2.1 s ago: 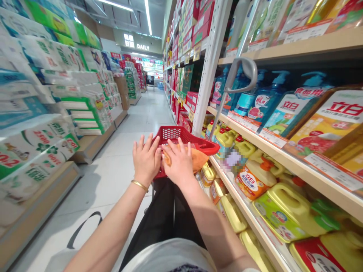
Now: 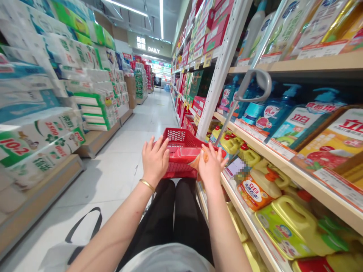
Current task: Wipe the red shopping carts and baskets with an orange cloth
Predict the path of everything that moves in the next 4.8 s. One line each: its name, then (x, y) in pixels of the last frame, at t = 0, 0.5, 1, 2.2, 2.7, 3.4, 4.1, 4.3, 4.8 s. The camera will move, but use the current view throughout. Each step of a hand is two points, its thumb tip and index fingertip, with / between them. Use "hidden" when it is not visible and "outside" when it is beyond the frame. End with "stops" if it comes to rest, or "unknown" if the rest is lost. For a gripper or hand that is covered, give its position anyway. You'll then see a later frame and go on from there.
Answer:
orange cloth: (208, 161) (212, 162) (201, 164) (208, 163) (205, 163) (211, 161) (207, 162) (195, 162) (210, 163)
right hand: (201, 152)/(200, 145) (205, 152)/(204, 145) (194, 153)/(192, 146) (201, 152)/(199, 146) (188, 153)/(186, 146) (203, 150)/(202, 145) (199, 151)/(197, 145) (170, 158)/(168, 148) (197, 152)/(195, 145)

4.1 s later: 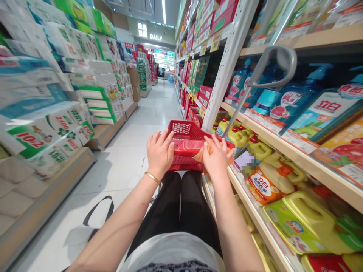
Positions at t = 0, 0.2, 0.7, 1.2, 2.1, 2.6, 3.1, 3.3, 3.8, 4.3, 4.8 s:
orange cloth: (214, 155) (201, 155) (217, 157) (218, 154) (203, 154) (214, 156) (221, 153) (207, 154) (208, 154) (215, 156) (220, 154)
right hand: (206, 144)/(204, 137) (175, 150)/(173, 141) (203, 144)/(201, 138) (207, 143)/(205, 137) (173, 145)/(173, 138) (194, 145)/(193, 137) (215, 143)/(213, 137) (181, 145)/(180, 136) (185, 144)/(184, 136) (200, 144)/(200, 135) (213, 143)/(211, 137)

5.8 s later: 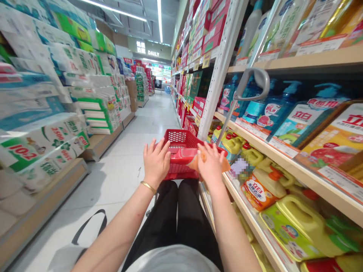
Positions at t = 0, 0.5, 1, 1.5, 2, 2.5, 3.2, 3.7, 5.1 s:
orange cloth: (210, 162) (205, 163) (201, 161) (198, 160) (208, 162) (211, 161) (203, 161) (208, 162) (205, 160)
right hand: (198, 152)/(197, 145) (185, 155)/(183, 146) (176, 156)/(175, 146) (175, 156)/(174, 145) (189, 153)/(188, 144) (200, 151)/(200, 144) (180, 155)/(179, 146) (194, 152)/(193, 145) (184, 154)/(183, 145)

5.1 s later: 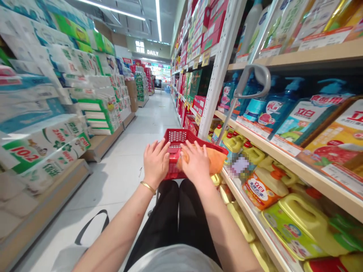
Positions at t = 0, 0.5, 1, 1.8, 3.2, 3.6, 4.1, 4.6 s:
orange cloth: (206, 159) (203, 158) (206, 160) (207, 159) (218, 159) (209, 159) (199, 159) (208, 158)
right hand: (184, 153)/(183, 144) (175, 155)/(175, 145) (181, 154)/(180, 145) (183, 154)/(182, 145) (207, 150)/(206, 144) (184, 154)/(184, 144) (170, 159)/(169, 147) (182, 155)/(184, 143)

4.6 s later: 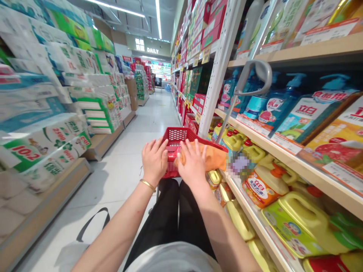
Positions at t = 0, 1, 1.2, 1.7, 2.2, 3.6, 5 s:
orange cloth: (206, 157) (214, 157) (208, 157) (211, 157) (214, 158) (206, 158) (202, 156)
right hand: (180, 154)/(182, 142) (205, 150)/(204, 143) (185, 154)/(184, 144) (200, 150)/(199, 143) (201, 151)/(201, 143) (179, 155)/(178, 146) (176, 158)/(174, 148)

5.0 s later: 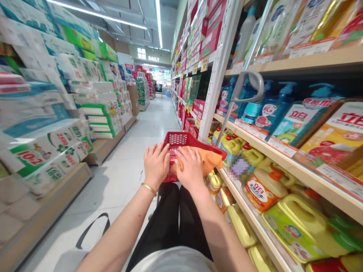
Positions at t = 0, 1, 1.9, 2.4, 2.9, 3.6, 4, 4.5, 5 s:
orange cloth: (202, 159) (210, 159) (205, 158) (201, 159) (200, 158) (201, 158) (205, 157) (209, 159) (212, 160)
right hand: (178, 161)/(175, 151) (192, 156)/(191, 149) (189, 158)/(187, 149) (180, 159)/(179, 149) (177, 159)/(176, 148) (180, 157)/(178, 149) (187, 158)/(186, 148) (201, 155)/(200, 148) (204, 154)/(203, 147)

